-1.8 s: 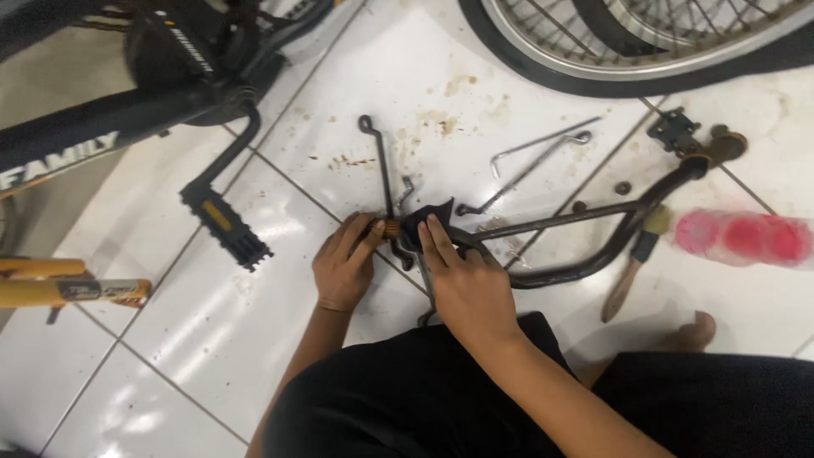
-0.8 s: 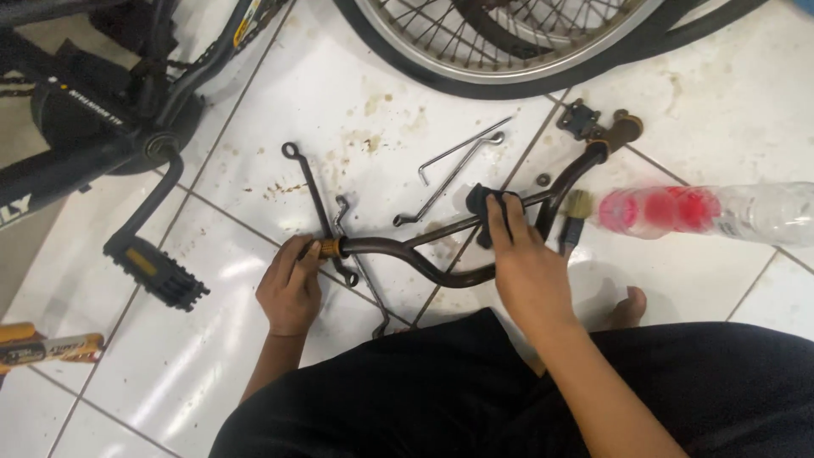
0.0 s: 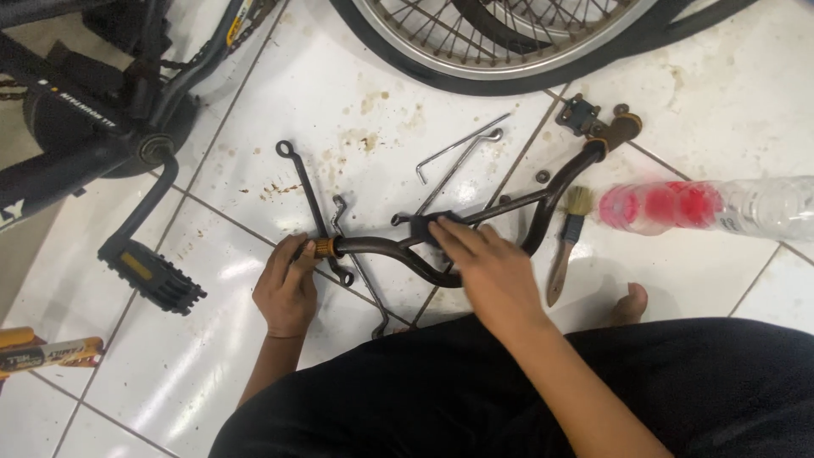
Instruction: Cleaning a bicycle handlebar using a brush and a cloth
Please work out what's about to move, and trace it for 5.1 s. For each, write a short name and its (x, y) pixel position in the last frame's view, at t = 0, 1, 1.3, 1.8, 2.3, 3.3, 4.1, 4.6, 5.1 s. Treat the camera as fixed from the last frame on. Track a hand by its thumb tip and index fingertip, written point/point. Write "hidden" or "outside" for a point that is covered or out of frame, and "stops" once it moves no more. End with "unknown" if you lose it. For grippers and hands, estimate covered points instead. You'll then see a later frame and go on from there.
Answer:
black cloth: (434, 228) (416, 238) (462, 217) (433, 230) (434, 234) (465, 222) (508, 201) (486, 210) (482, 212)
right hand: (468, 262)/(432, 230) (435, 272)/(407, 234) (490, 259)/(463, 220) (474, 269)/(440, 228) (473, 276)/(436, 231) (515, 290)/(464, 216) (508, 263)/(505, 213) (510, 255)/(496, 200) (504, 263)/(489, 210)

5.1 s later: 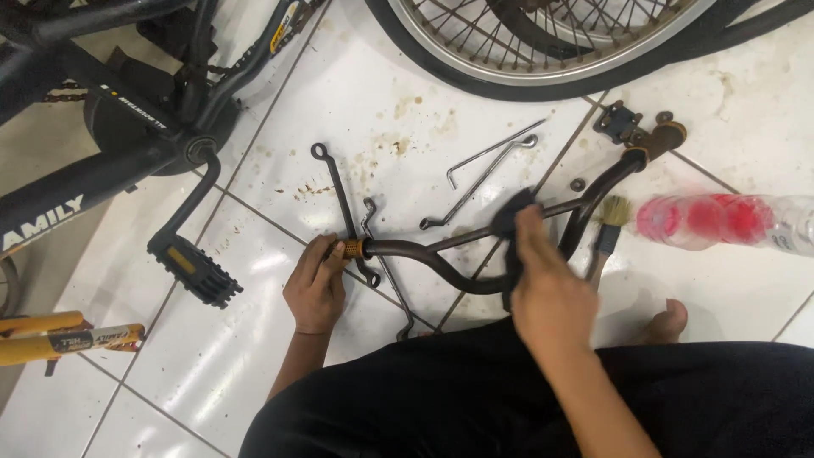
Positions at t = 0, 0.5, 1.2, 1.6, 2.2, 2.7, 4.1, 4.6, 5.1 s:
black cloth: (514, 220) (501, 217) (535, 207) (498, 220) (513, 222) (501, 223) (482, 233) (459, 237) (448, 240)
right hand: (535, 273)/(522, 219) (520, 277)/(497, 224) (527, 273)/(522, 212) (517, 281)/(494, 224) (531, 271)/(510, 220) (518, 275)/(500, 223) (495, 286)/(474, 236) (480, 290)/(459, 237) (464, 288)/(437, 242)

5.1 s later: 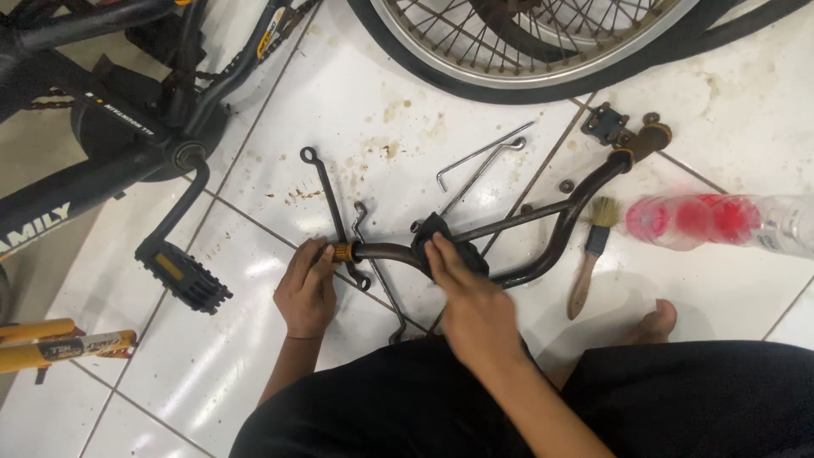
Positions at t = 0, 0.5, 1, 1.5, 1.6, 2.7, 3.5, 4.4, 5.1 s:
black cloth: (439, 244) (433, 254) (399, 252) (371, 249) (371, 245) (373, 240) (406, 248) (510, 230) (429, 241)
right hand: (455, 292)/(428, 246) (443, 310)/(415, 257) (384, 288)/(383, 248) (376, 289)/(353, 246) (365, 271)/(352, 239) (390, 279)/(369, 258) (415, 290)/(389, 255) (512, 277)/(500, 235) (441, 305)/(416, 251)

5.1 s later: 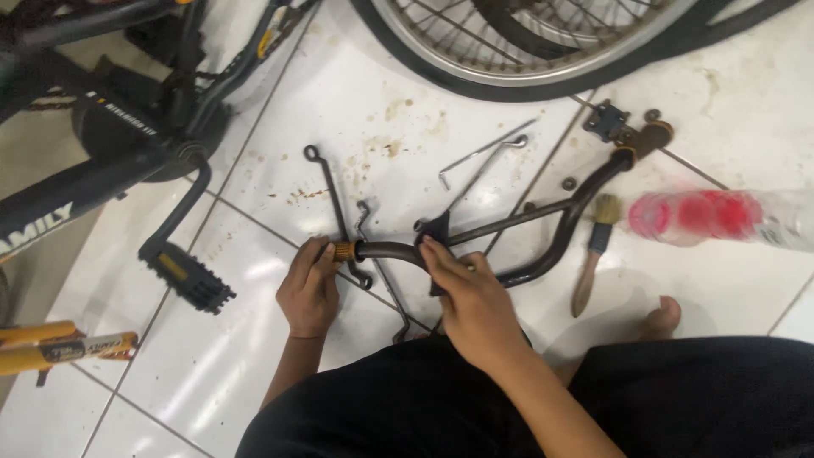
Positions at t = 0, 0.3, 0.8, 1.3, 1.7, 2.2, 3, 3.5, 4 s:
black cloth: (432, 239) (369, 239) (390, 253) (406, 258) (437, 281) (447, 300) (444, 293) (517, 288) (515, 289)
right hand: (445, 304)/(420, 249) (376, 294)/(350, 247) (405, 295)/(381, 249) (436, 302)/(410, 251) (462, 326)/(436, 279) (472, 339)/(448, 290) (465, 332)/(446, 287) (533, 320)/(523, 269) (539, 320)/(527, 276)

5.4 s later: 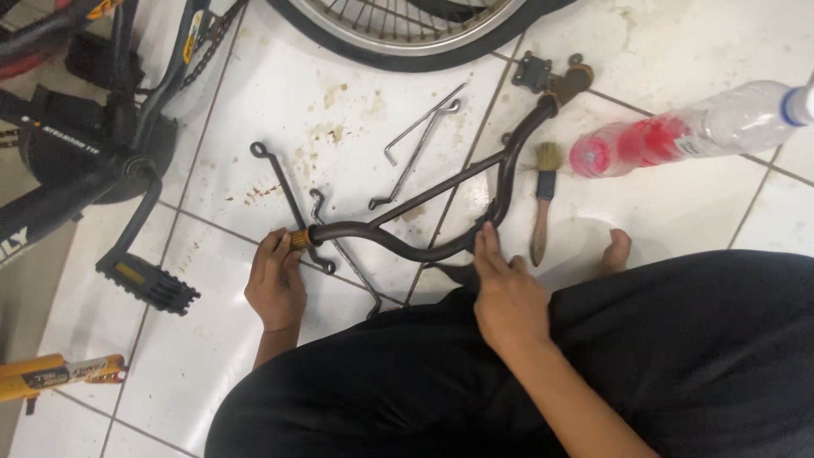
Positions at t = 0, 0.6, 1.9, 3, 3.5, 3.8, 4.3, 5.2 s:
black cloth: (473, 254) (448, 263) (475, 269) (461, 238) (478, 231) (436, 246) (440, 246) (445, 242)
right hand: (492, 284)/(480, 234) (467, 297)/(447, 256) (491, 273)/(493, 236) (475, 269)/(463, 226) (472, 248)/(465, 216) (433, 271)/(422, 240) (435, 265)/(425, 244) (445, 263)/(439, 246)

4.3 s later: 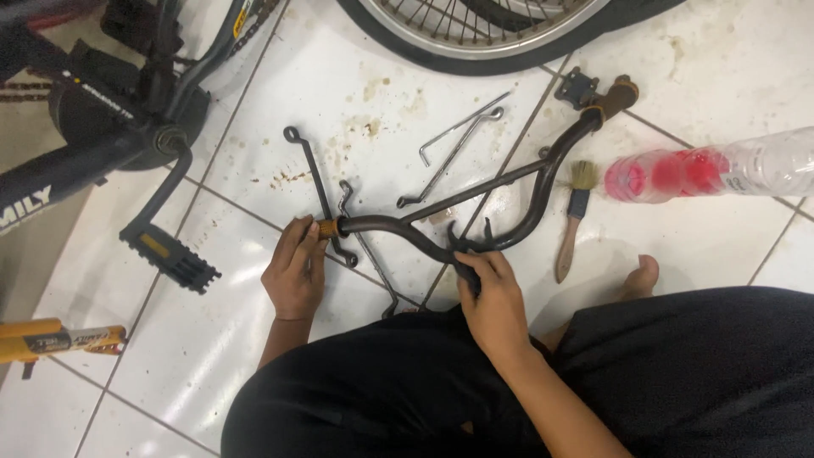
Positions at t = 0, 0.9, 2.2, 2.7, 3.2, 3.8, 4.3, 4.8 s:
black cloth: (469, 256) (476, 252) (367, 219) (390, 220) (412, 231) (457, 261) (468, 253) (489, 253)
right hand: (463, 274)/(455, 252) (473, 273)/(469, 255) (381, 252)/(353, 233) (400, 244)/(373, 225) (414, 254)/(393, 232) (473, 297)/(457, 254) (486, 284)/(465, 251) (505, 277)/(488, 251)

